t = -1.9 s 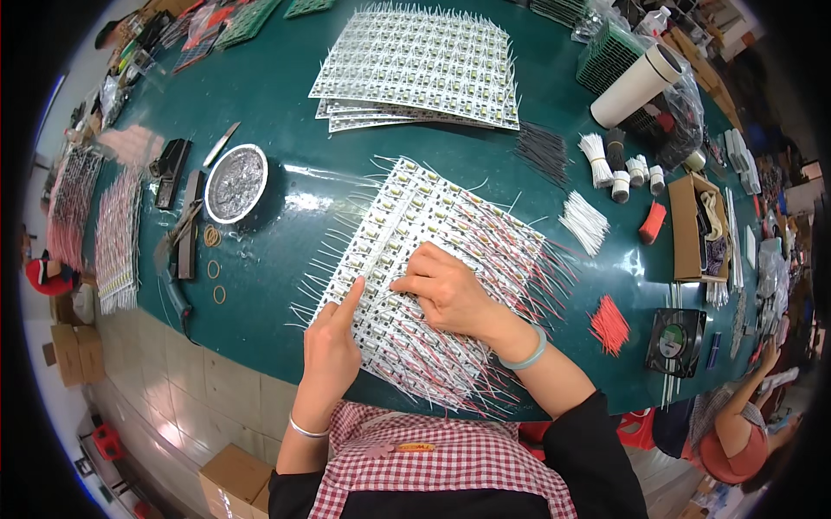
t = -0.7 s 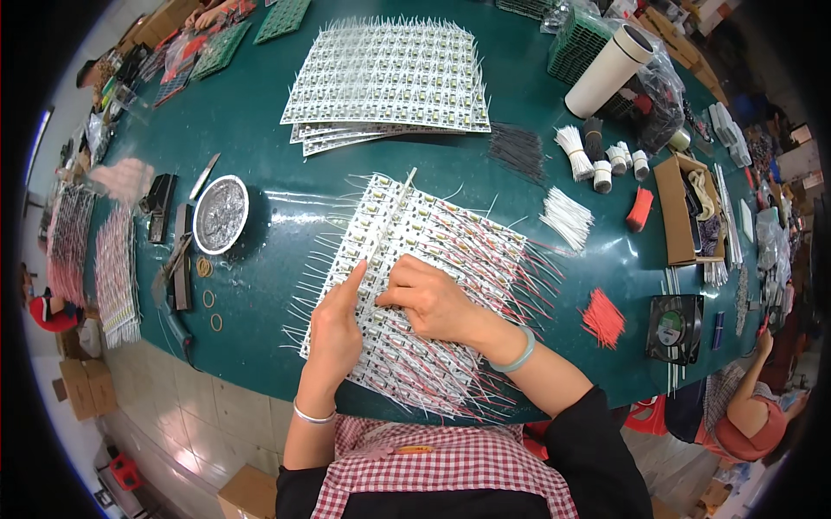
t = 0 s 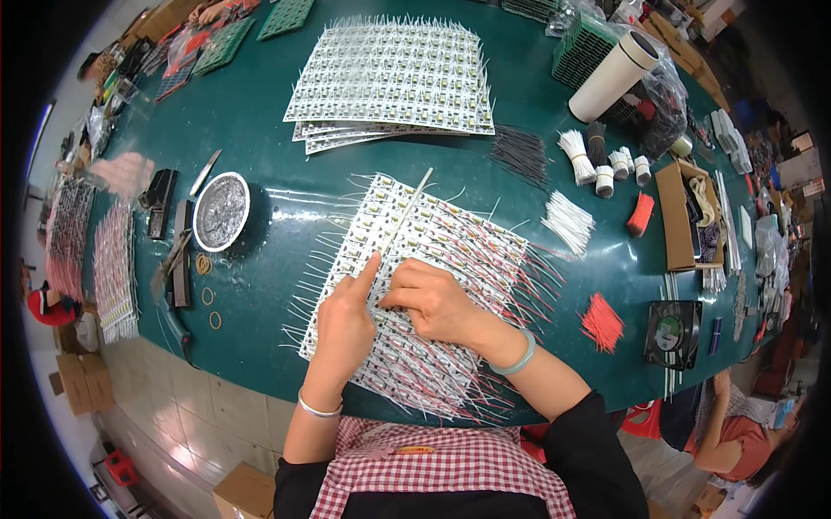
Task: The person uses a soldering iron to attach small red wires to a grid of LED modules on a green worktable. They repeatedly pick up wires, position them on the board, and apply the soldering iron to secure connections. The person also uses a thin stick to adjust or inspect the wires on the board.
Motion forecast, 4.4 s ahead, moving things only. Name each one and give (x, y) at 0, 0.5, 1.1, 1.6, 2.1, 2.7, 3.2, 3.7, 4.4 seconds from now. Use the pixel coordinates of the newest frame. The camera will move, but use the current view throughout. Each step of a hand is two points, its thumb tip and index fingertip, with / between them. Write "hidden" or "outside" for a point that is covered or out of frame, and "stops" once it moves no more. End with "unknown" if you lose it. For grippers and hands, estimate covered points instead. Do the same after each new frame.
thin white stick: (386, 248) (385, 239) (397, 251) (396, 253) (354, 307) (287, 311) (280, 306) (279, 317) (279, 317)
left hand: (359, 301)/(375, 254) (366, 303)/(378, 254) (381, 314)/(392, 261) (379, 309)/(391, 260) (353, 324)/(358, 280) (284, 326)/(298, 295) (293, 327)/(296, 292) (391, 353)/(403, 319) (360, 382)/(380, 355)
right hand: (405, 305)/(388, 305) (429, 288)/(404, 291) (445, 218)/(417, 202) (432, 227)/(417, 200) (410, 338)/(406, 290) (426, 350)/(426, 303) (429, 349)/(420, 312) (444, 350)/(431, 325) (443, 349)/(430, 325)

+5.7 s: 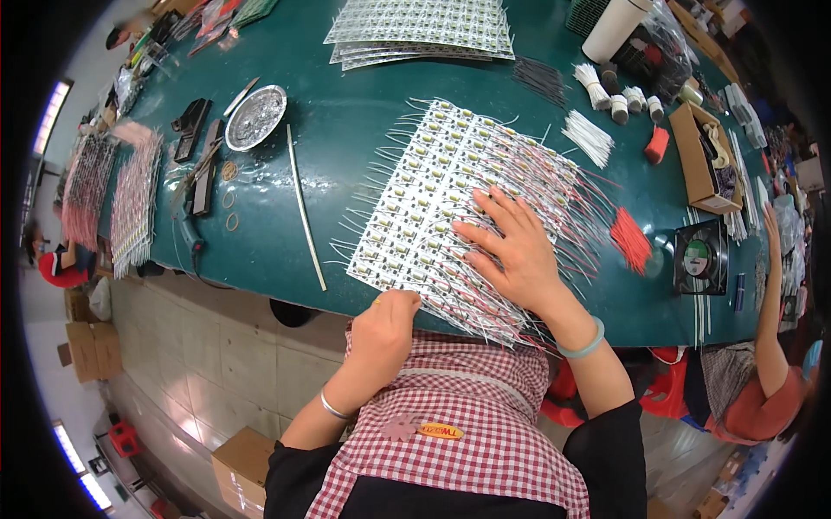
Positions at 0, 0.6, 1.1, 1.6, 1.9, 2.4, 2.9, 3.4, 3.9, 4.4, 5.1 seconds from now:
green soldering iron gun: (186, 218) (186, 218) (186, 218) (170, 211) (172, 207) (168, 200) (155, 196) (139, 191) (117, 184) (364, 39) outside
small bunch of red wires: hidden hidden hidden hidden (621, 240) (631, 230) (635, 214) (646, 206) (656, 200) (664, 194) (485, 123)
left hand: (413, 308)/(414, 304) (377, 324)/(390, 297) (208, 214)/(190, 203) (172, 215)/(165, 234) (173, 208)/(177, 234) (178, 193)/(184, 212) (193, 186)/(197, 198) (190, 185)/(191, 190) (90, 179)/(105, 158) (277, 122)/(303, 115) (336, 134)/(303, 104)
right hand: (470, 256)/(459, 228) (452, 254)/(443, 225) (510, 240)/(514, 212) (613, 251)/(622, 238) (621, 250)/(625, 243) (630, 243)/(634, 232) (645, 231)/(646, 221) (628, 210)/(627, 209) (620, 206)/(620, 202) (636, 218)/(636, 216) (505, 137)/(490, 116)

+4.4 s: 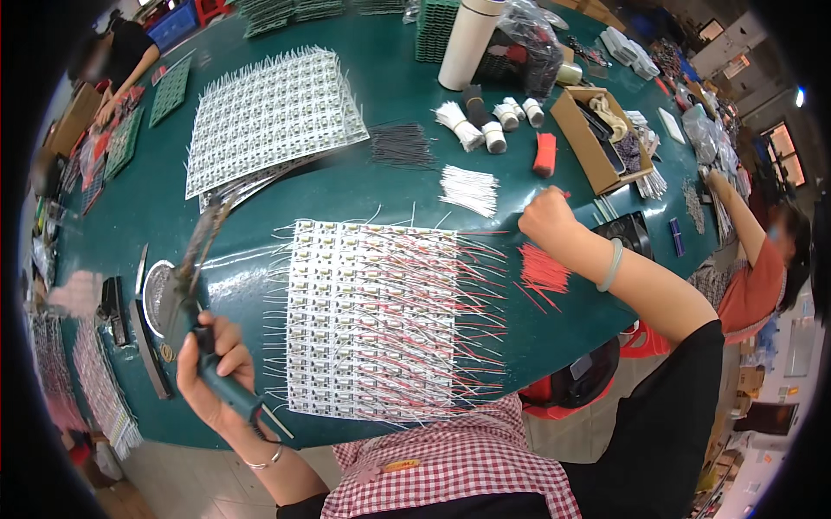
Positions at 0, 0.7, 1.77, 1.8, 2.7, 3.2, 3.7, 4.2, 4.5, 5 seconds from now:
green soldering iron gun: (205, 348) (160, 281) (281, 287) (280, 287) (293, 288) (278, 295) (274, 302) (282, 307) stops
small bunch of red wires: (565, 195) (359, 226) (349, 240) (349, 240) (349, 240) (347, 239) (351, 237) (348, 251) stops
left hand: (185, 335)/(200, 315) (235, 348)/(195, 318) (317, 326)/(303, 316) (317, 325)/(302, 315) (321, 325)/(310, 320) (313, 330)/(300, 321) (311, 338)/(296, 328) (314, 342)/(302, 332) stops
right hand: (543, 231)/(543, 229) (383, 231)/(361, 218) (370, 248)/(353, 232) (370, 248)/(353, 232) (370, 248)/(352, 228) (368, 248)/(351, 228) (368, 248)/(354, 230) (364, 259)/(351, 242) stops

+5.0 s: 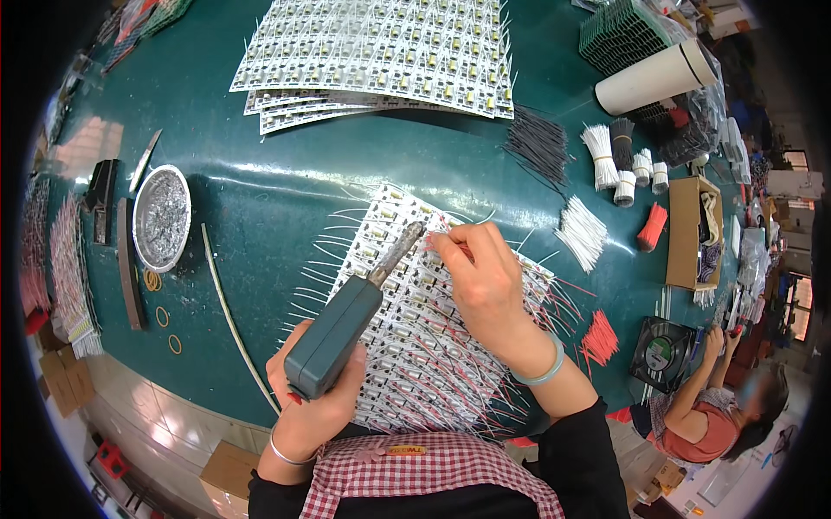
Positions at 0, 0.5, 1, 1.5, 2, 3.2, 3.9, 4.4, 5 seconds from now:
green soldering iron gun: (343, 322) (333, 330) (336, 341) (347, 340) (328, 345) (338, 356) (311, 366) (318, 373) (321, 374)
small bunch of red wires: (431, 245) (435, 242) (423, 262) (422, 263) (421, 263) (415, 282) (422, 290) (407, 296) (407, 299)
left hand: (357, 350)/(346, 334) (354, 359)/(336, 334) (355, 366)/(338, 346) (359, 365)/(345, 353) (348, 371)/(330, 345) (349, 382)/(336, 368) (334, 390)/(318, 369) (337, 396)/(320, 374) (339, 396)/(325, 376)
right hand: (447, 260)/(441, 237) (452, 257)/(444, 237) (440, 278)/(431, 252) (440, 278)/(431, 253) (439, 279)/(430, 254) (435, 295)/(424, 274) (439, 307)/(431, 283) (426, 310)/(417, 289) (422, 310)/(419, 298)

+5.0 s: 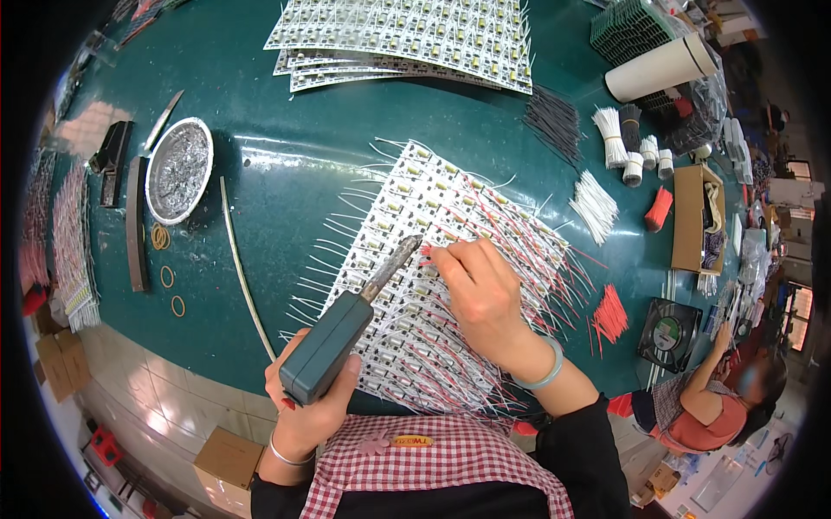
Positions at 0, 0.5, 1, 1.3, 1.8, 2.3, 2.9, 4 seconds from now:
green soldering iron gun: (335, 335) (342, 333) (328, 341) (326, 341) (328, 352) (339, 351) (315, 359) (326, 365)
small bunch of red wires: (427, 258) (426, 260) (426, 261) (431, 264) (419, 275) (419, 273) (420, 282) (409, 290)
left hand: (352, 359)/(338, 338) (352, 360)/(342, 346) (347, 364)/(337, 344) (345, 365)/(333, 343) (344, 373)/(333, 355) (347, 372)/(337, 362) (337, 381)/(322, 359) (339, 385)/(328, 375)
right hand: (441, 271)/(440, 257) (445, 274)/(436, 253) (447, 275)/(438, 252) (447, 280)/(441, 256) (430, 288)/(430, 270) (434, 288)/(428, 267) (433, 294)/(429, 274) (428, 306)/(419, 283)

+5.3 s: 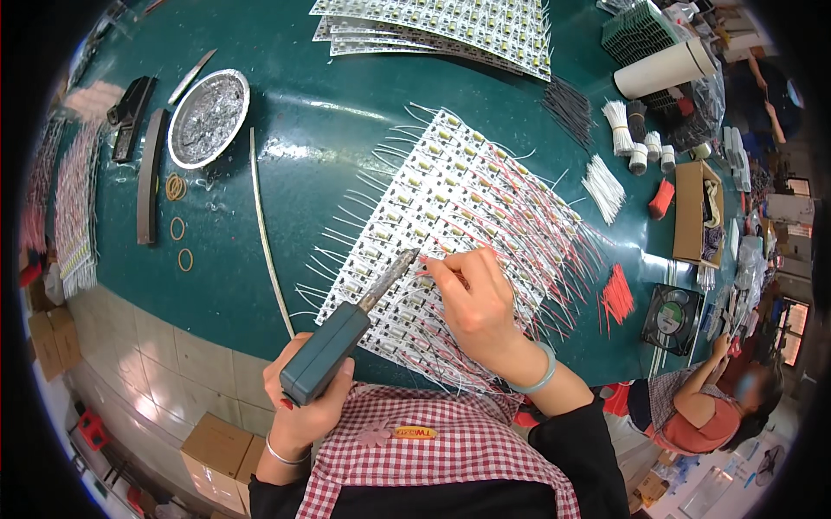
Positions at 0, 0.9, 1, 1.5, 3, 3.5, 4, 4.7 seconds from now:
green soldering iron gun: (332, 341) (323, 344) (321, 344) (319, 349) (309, 358) (293, 355) (294, 362) (296, 364)
small bunch of red wires: (425, 267) (424, 268) (423, 268) (419, 283) (432, 286) (404, 315) (408, 310) (398, 316)
left hand: (345, 363)/(336, 345) (339, 365)/(331, 349) (338, 366)/(330, 346) (336, 371)/(327, 349) (328, 381)/(315, 360) (317, 378)/(299, 357) (317, 383)/(300, 366) (318, 384)/(303, 366)
right hand: (440, 281)/(432, 258) (435, 280)/(433, 259) (435, 280)/(433, 259) (441, 296)/(427, 279) (456, 310)/(446, 289) (433, 321)/(420, 311) (428, 316)/(418, 302) (417, 324)/(409, 308)

